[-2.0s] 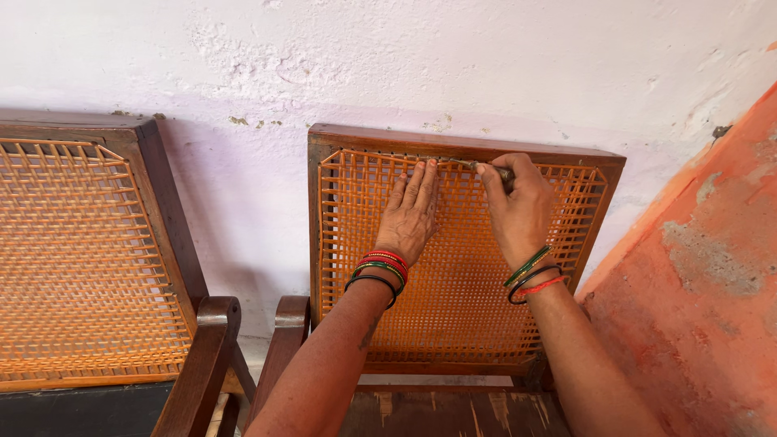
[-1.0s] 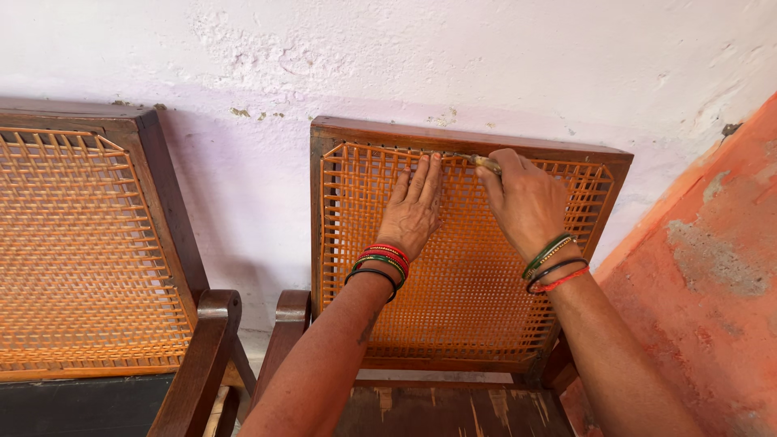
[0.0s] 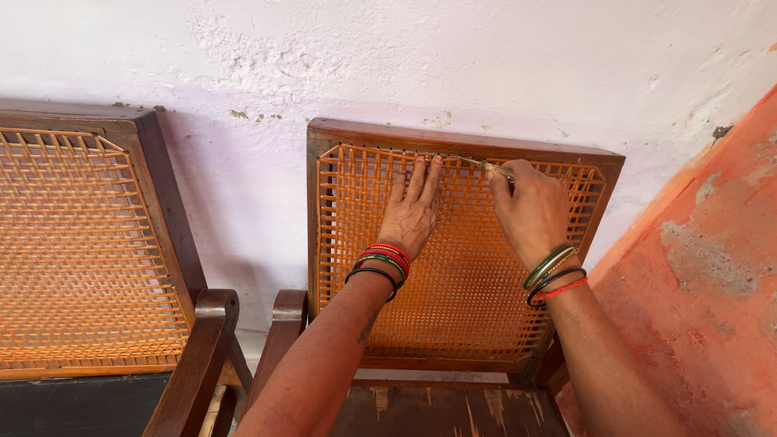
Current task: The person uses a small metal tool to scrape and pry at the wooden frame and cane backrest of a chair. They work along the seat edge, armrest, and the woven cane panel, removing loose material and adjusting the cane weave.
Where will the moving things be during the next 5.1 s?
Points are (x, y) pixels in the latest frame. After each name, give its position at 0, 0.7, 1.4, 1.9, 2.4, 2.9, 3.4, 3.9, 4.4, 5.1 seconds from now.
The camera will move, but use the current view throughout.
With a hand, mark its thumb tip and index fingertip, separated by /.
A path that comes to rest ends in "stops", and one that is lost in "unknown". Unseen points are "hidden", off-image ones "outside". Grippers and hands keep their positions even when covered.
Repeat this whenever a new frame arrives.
small pointed metal tool: (489, 166) (479, 167) (479, 167) (501, 167) (521, 168) (496, 174) (493, 170) (502, 168) (520, 164) (506, 176)
left hand: (416, 213)/(431, 185) (422, 210)/(435, 181) (430, 208)/(446, 166) (426, 208)/(441, 178) (436, 211)/(456, 174) (431, 214)/(461, 179) stops
right hand: (491, 171)/(503, 173) (476, 175)/(481, 160) (476, 176)/(495, 177) (490, 165)/(512, 194) (530, 174)/(534, 168) (500, 184)/(509, 176) (487, 173)/(507, 166) (490, 169)/(514, 161) (526, 158)/(531, 162) (502, 187)/(512, 172)

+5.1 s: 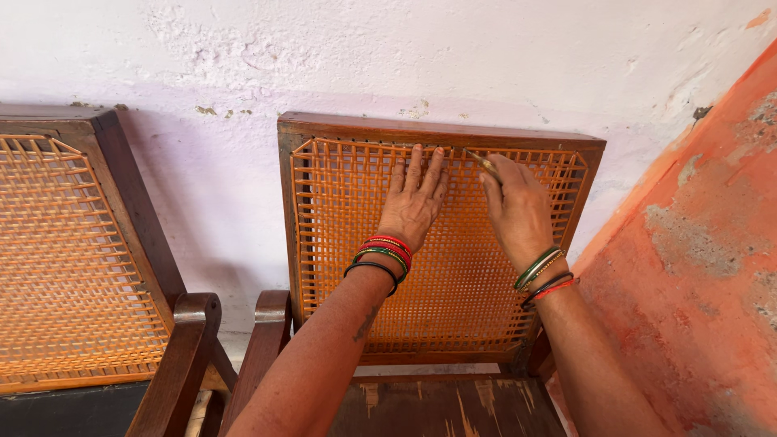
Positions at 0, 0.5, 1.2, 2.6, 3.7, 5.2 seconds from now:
small pointed metal tool: (486, 164) (495, 163) (501, 179) (471, 176) (457, 186) (469, 171)
left hand: (416, 207)/(446, 169) (421, 205)/(446, 168) (481, 187)/(494, 158) (482, 174)/(476, 158) (479, 183)/(462, 171) (480, 176)/(471, 161)
right hand: (482, 175)/(492, 160) (488, 165)/(504, 166) (483, 178)/(485, 169) (490, 191)/(520, 135) (491, 192)/(522, 136) (512, 160)/(532, 137)

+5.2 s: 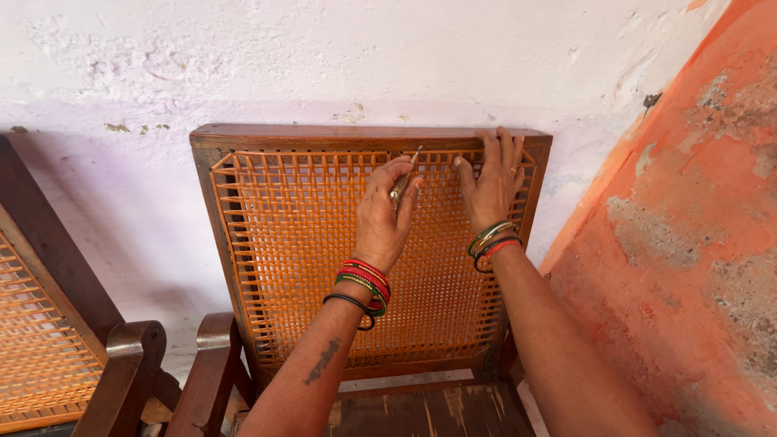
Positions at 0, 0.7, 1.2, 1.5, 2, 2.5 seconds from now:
small pointed metal tool: (404, 177) (405, 177) (410, 180) (420, 182) stops
left hand: (417, 182)/(406, 166) (417, 181)/(408, 165) (423, 182)/(413, 166) (433, 178)/(423, 162) (443, 166)/(419, 157) (443, 167)/(438, 147)
right hand: (459, 160)/(478, 135) (459, 170)/(453, 154) (462, 172)/(453, 157) (458, 171)/(466, 149) (456, 170)/(476, 149) (457, 170)/(475, 160)

